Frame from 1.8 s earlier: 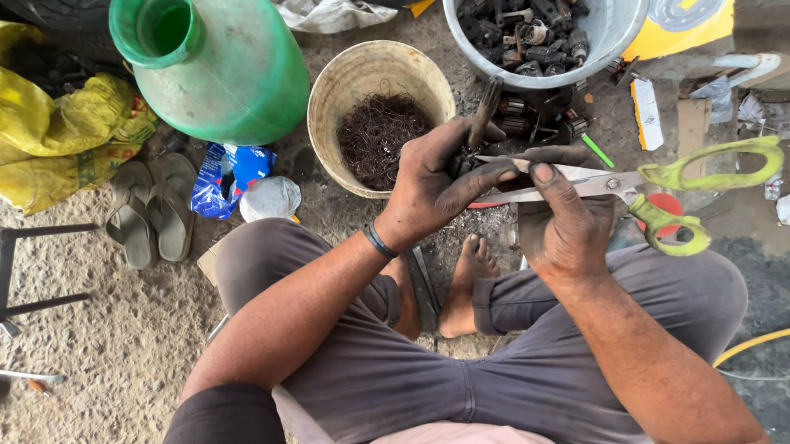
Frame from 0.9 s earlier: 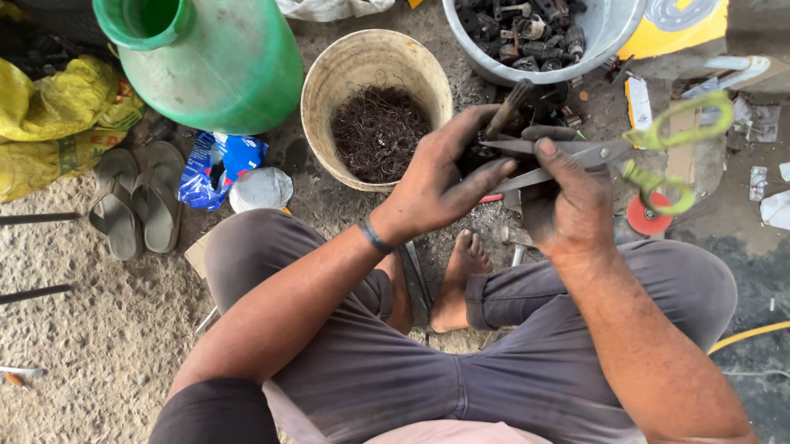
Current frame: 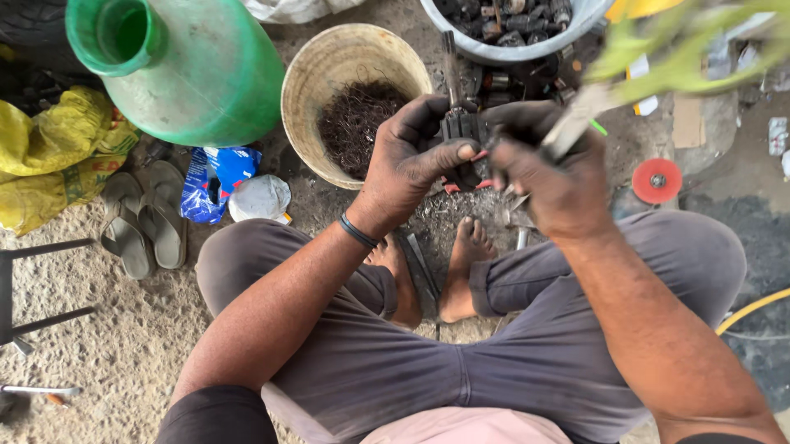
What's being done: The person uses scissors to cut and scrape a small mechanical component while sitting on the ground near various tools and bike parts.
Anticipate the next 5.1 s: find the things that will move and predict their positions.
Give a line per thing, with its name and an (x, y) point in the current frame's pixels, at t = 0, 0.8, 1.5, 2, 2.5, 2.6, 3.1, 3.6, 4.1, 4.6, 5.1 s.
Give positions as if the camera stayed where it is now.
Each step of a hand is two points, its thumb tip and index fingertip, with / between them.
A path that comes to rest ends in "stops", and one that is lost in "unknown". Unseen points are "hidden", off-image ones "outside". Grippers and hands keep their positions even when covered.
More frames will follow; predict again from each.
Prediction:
green-handled scissors: (599, 99) (583, 124) (584, 152) (562, 162) (671, 123) (664, 123) (631, 138) (633, 154) (618, 212) (583, 253) (553, 264)
small motor armature with shaft: (459, 126) (453, 112) (453, 121) (440, 123) (413, 113) (426, 125) (437, 148) (433, 148) (435, 157) stops
left hand: (470, 149)/(463, 106) (431, 99)/(457, 74) (430, 111)/(460, 83) (431, 96)/(449, 76) (449, 143)/(435, 53) (464, 153)/(463, 72) (473, 166)/(472, 151) (471, 173)/(456, 116) (476, 191)/(465, 146) (460, 185)/(470, 130) (463, 188)/(474, 121)
right hand: (504, 143)/(501, 123) (510, 138)/(516, 131) (500, 156)/(509, 147) (485, 171)/(494, 158) (643, 96)/(637, 83) (616, 105)/(601, 109) (533, 143)/(536, 133) (509, 154)/(509, 141) (483, 183)/(486, 171) (472, 200)/(467, 187) (459, 187)/(453, 184)

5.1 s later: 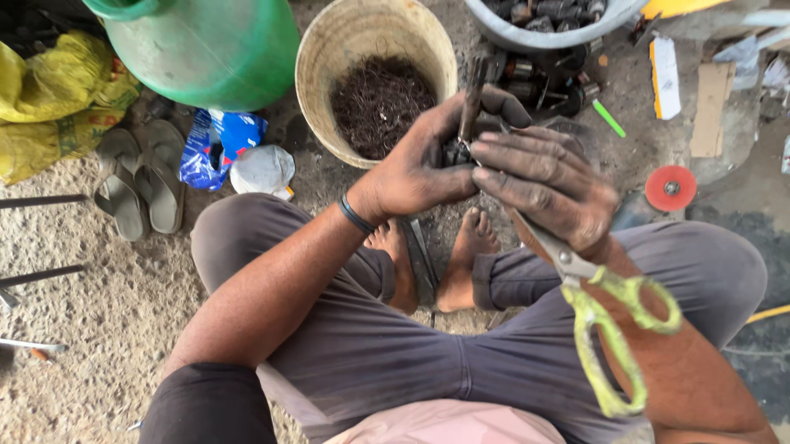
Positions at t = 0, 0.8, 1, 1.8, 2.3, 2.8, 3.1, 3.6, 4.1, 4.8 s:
green-handled scissors: (575, 271) (643, 153) (572, 99) (590, 95) (663, 97) (728, 79) (735, 74) (700, 125) (518, 110) (450, 121)
small motor armature with shaft: (460, 146) (476, 139) (485, 151) (449, 83) (457, 100) (411, 66) (392, 53) (415, 91) (369, 32) (419, 75)
left hand: (484, 182)/(504, 109) (504, 188)/(498, 80) (505, 205)/(509, 88) (431, 66)/(457, 37) (464, 118)/(484, 67) (461, 90)/(422, 55) (384, 30)/(396, 7) (419, 120)/(408, 75) (408, 51)/(367, 14) (437, 82)/(424, 67)
right hand: (481, 180)/(477, 176) (549, 128)/(534, 119) (507, 144)/(513, 146) (525, 136)/(532, 135) (595, 100)/(596, 105) (656, 81)/(655, 86) (681, 65)/(671, 78) (769, 55)/(732, 79) (526, 135)/(539, 126) (472, 134)/(473, 124)

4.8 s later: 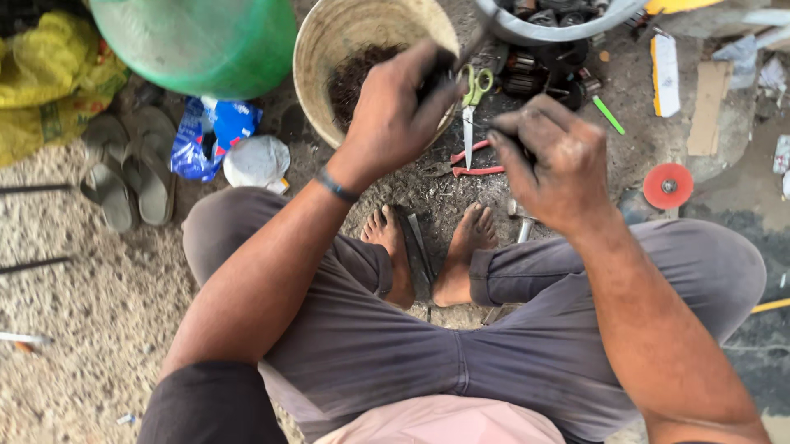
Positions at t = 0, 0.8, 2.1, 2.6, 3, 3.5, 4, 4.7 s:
small motor armature with shaft: (444, 74) (460, 82) (442, 84) (454, 89) (468, 116) (425, 72) (414, 54) (473, 105)
left hand: (462, 82)/(450, 67) (467, 98)/(482, 53) (446, 60)/(464, 32) (450, 97)/(470, 74) (477, 148)/(472, 106) (410, 33)/(434, 34) (445, 65)/(434, 62) (491, 127)/(511, 97)
right hand: (493, 134)/(495, 124) (604, 89)/(604, 82) (514, 138)/(524, 103) (584, 96)/(585, 95) (496, 157)/(497, 120) (517, 135)/(518, 134) (588, 106)/(587, 106) (489, 145)/(485, 143)

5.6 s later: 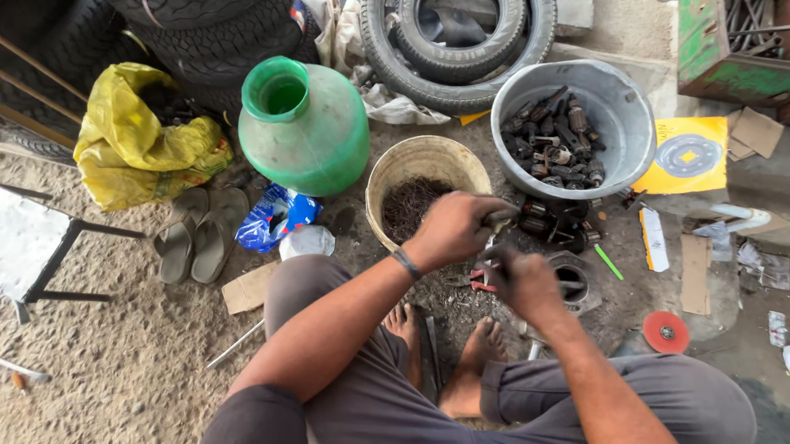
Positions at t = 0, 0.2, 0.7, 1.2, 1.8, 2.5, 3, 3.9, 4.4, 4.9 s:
green-handled scissors: (490, 241) (490, 241) (490, 241) (490, 241) (490, 241) (490, 241) (490, 241) (480, 237) (594, 218) (619, 248)
small motor armature with shaft: (491, 222) (483, 256) (493, 244) (497, 230) (487, 250) (456, 215) (459, 212) (488, 192) (507, 211) (507, 217)
left hand: (497, 230)/(503, 222) (485, 269)/(496, 266) (500, 257)/(511, 250) (505, 249)/(515, 238) (489, 265)/(498, 253) (477, 195)/(486, 196) (463, 200)/(463, 201) (480, 190)/(494, 153) (499, 216)/(520, 176) (506, 234)/(518, 201)
right hand: (489, 262)/(493, 252) (521, 235)/(525, 231) (507, 246)/(508, 241) (510, 249)/(506, 228) (505, 247)/(514, 245) (582, 230)/(575, 232) (495, 251)/(500, 240) (462, 274)/(464, 275) (540, 265)/(541, 260) (569, 252)/(579, 235)

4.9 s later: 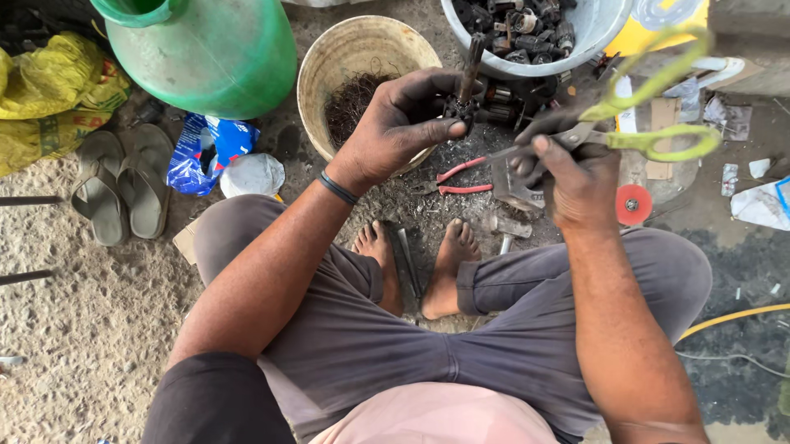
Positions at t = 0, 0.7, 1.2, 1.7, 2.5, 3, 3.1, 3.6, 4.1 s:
green-handled scissors: (590, 131) (562, 98) (443, 133) (560, 114) (568, 108) (566, 108) (560, 105) (540, 90) (528, 137)
small motor armature with shaft: (462, 111) (465, 126) (452, 132) (457, 137) (451, 144) (467, 133) (462, 137) (452, 138) (467, 121)
left hand: (463, 133)/(472, 87) (482, 164)/(483, 113) (477, 167)/(482, 105) (483, 181)/(492, 122) (476, 186)/(491, 127) (477, 175)/(486, 110) (479, 180)/(485, 113) (483, 179)/(476, 125) (484, 149)/(483, 105)
right hand: (539, 141)/(550, 118) (531, 153)/(552, 148) (491, 173)/(501, 173) (502, 177)/(508, 170) (512, 184)/(521, 175) (525, 166)/(537, 159) (528, 168)/(540, 160) (515, 173)/(525, 164) (493, 168)/(502, 169)

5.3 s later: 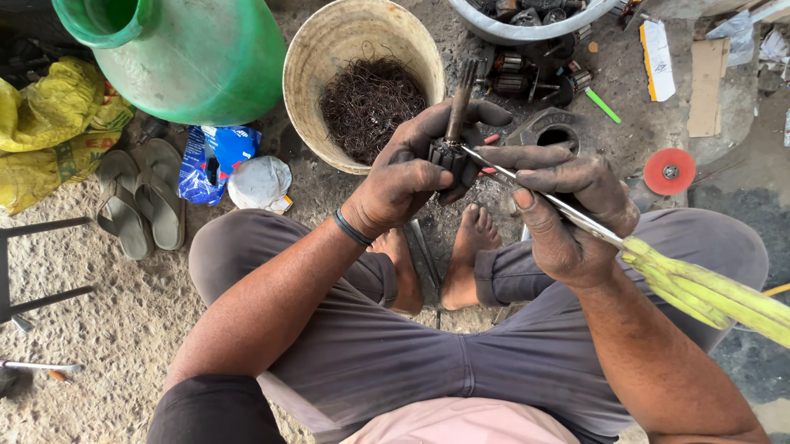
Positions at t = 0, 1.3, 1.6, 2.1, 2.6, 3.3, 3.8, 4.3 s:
green-handled scissors: (620, 244) (524, 128) (521, 136) (541, 137) (539, 155) (699, 147) (643, 189) (617, 228)
small motor armature with shaft: (449, 153) (467, 171) (449, 145) (451, 116) (455, 114) (455, 113) (458, 132) (459, 129)
left hand: (438, 182)/(493, 107) (462, 189)/(497, 112) (453, 153)/(471, 85) (441, 102)/(445, 57) (451, 105)/(448, 64) (466, 141)/(466, 85) (484, 165)/(468, 110) (485, 155)/(467, 106)
right hand: (519, 188)/(532, 178) (484, 171)/(491, 160) (487, 176)/(494, 172) (498, 174)/(506, 168) (494, 187)/(499, 177) (570, 135)/(580, 121) (522, 155)/(532, 146) (503, 156)/(512, 153)

